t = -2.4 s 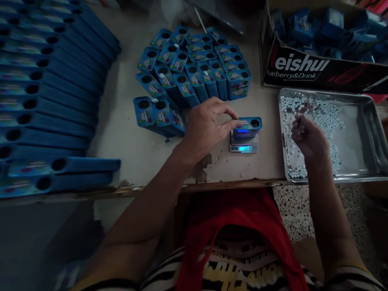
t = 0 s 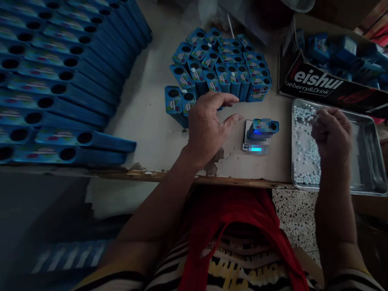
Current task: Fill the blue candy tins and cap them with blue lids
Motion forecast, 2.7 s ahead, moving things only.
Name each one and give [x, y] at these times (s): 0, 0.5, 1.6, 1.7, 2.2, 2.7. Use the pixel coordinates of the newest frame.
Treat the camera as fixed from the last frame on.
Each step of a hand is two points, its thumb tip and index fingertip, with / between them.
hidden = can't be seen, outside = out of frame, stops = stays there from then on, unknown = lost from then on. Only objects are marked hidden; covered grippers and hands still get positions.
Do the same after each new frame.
blue candy tin: [263, 129] [263, 129] [299, 128] [293, 124] [274, 132] [173, 133]
left hand: [241, 114]/[238, 102] [251, 134]/[246, 109] [276, 127]/[281, 120] [274, 128]/[273, 117] [263, 141]/[256, 117] [235, 135]/[228, 115]
right hand: [318, 111]/[321, 118] [320, 133]/[321, 136] [296, 125]/[288, 129] [303, 126]/[295, 128] [308, 127]/[306, 125] [264, 92]/[262, 89]

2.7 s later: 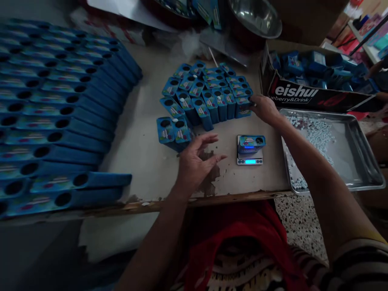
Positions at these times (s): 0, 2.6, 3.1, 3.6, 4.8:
blue candy tin: [244, 107] [252, 144] stops
left hand: [228, 153]/[219, 135] [219, 157]/[220, 147] [248, 152]/[240, 132] [240, 152]/[229, 137] [227, 154]/[222, 139]
right hand: [250, 106]/[248, 104] [317, 137]/[316, 144] [298, 138]/[298, 140] [299, 143]/[297, 141] [259, 130]/[262, 131]

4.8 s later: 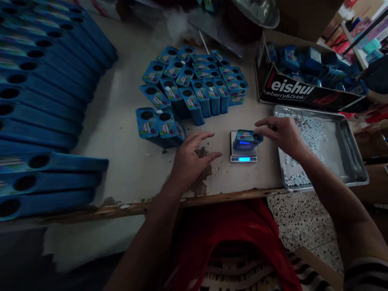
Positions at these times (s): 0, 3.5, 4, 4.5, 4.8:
blue candy tin: [170, 129] [184, 130] [249, 138] stops
left hand: [220, 151]/[215, 135] [188, 129]/[189, 129] [248, 138]/[251, 138] [227, 137]/[224, 134] [219, 139]/[216, 135]
right hand: [255, 126]/[257, 128] [305, 132]/[309, 132] [303, 133]/[308, 134] [306, 132]/[311, 134] [308, 127]/[311, 130]

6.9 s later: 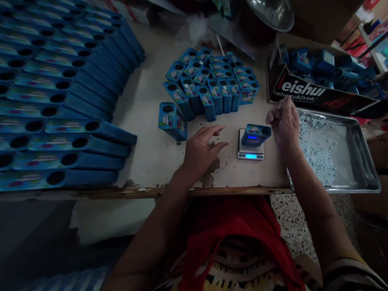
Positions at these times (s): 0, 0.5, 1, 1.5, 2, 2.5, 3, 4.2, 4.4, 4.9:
left hand: [227, 141]/[225, 127] [223, 142]/[220, 128] [220, 143]/[218, 128] [220, 146]/[219, 133] [217, 145]/[216, 134] [214, 146]/[212, 133] [212, 146]/[210, 133] [257, 142]/[259, 119] [255, 141]/[259, 119] [257, 145]/[261, 123]
right hand: [290, 88]/[279, 107] [307, 135]/[310, 133] [276, 100]/[274, 108] [261, 129]/[264, 131] [269, 122]/[274, 122] [280, 130]/[274, 121] [278, 125]/[275, 124] [260, 96]/[262, 102] [243, 87]/[247, 92] unknown

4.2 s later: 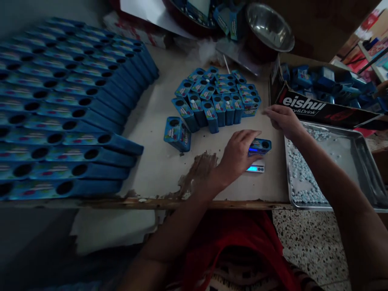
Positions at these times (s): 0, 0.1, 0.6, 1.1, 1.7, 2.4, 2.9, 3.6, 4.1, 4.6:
blue candy tin: [259, 147] [258, 147] [260, 146] [262, 147] [209, 168] [218, 167] [224, 168] [201, 141] hidden hidden
blue candy tin: [177, 133] [177, 133] [177, 133] [176, 136] [226, 138] [255, 149] stops
left hand: [257, 155]/[260, 133] [256, 154]/[260, 132] [258, 157]/[262, 136] [261, 157]/[264, 144] [218, 174]/[218, 157] [226, 173]/[223, 159] [233, 174]/[230, 159] [212, 147]/[203, 130] unknown
right hand: [261, 111]/[263, 116] [244, 103]/[248, 107] unknown

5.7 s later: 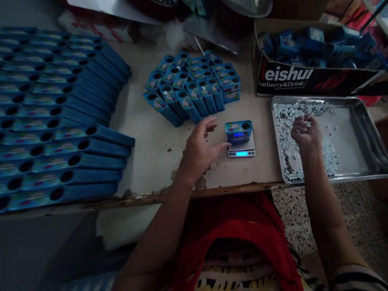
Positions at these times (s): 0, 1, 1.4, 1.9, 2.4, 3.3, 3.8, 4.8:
left hand: [228, 142]/[216, 121] [223, 141]/[217, 124] [228, 171]/[227, 168] [234, 178]/[236, 178] [244, 129]/[242, 128] [205, 130]/[203, 124] [191, 140]/[189, 133] [215, 147]/[209, 130]
right hand: [305, 106]/[303, 121] [249, 72]/[245, 90] [295, 108]/[298, 119] [303, 114]/[305, 120] [299, 118]/[304, 119] [257, 113]/[256, 120] [243, 121]/[244, 119] [239, 113]/[246, 121]

